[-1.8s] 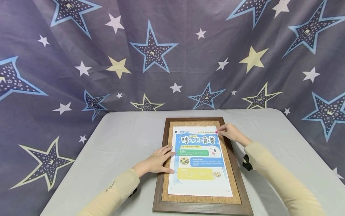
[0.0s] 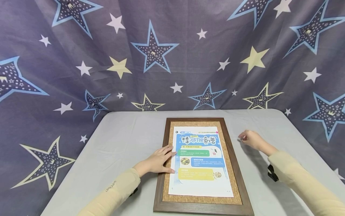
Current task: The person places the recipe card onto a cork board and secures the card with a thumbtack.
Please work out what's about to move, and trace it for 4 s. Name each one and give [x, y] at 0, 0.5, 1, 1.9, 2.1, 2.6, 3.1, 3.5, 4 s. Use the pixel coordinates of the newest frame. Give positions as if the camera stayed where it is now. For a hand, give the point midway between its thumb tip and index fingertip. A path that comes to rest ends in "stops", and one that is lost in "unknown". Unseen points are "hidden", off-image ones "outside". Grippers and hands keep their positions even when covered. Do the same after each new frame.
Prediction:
orange thumbtack: [239, 139] [239, 139] [240, 140] [240, 141] [237, 141] [228, 143] [216, 149] [206, 157] [196, 165]
right hand: [237, 139] [237, 141] [238, 141] [237, 141] [234, 141] [224, 142] [213, 148] [203, 156] [193, 164]

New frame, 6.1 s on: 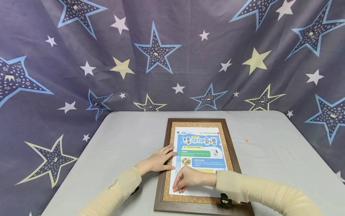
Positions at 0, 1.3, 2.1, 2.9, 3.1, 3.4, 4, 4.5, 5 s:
right hand: [171, 188] [171, 188] [170, 188] [171, 188] [170, 188] [171, 187] [174, 186] [186, 170] [202, 156]

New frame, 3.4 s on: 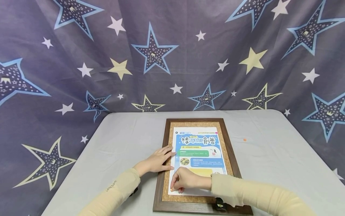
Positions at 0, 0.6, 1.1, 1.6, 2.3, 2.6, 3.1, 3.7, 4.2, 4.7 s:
orange thumbtack: [245, 140] [245, 140] [245, 140] [245, 140] [245, 140] [245, 140] [245, 140] [245, 139] [244, 140] [239, 144]
right hand: [170, 188] [172, 186] [184, 170] [200, 156] [220, 143] [228, 141] [238, 139] [240, 139] [240, 140] [236, 144]

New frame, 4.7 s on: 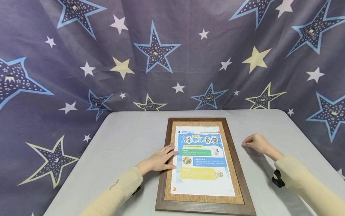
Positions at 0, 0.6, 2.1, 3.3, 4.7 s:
orange thumbtack: [242, 144] [234, 160] [231, 191] stops
right hand: [239, 144] [230, 160] [226, 190] stops

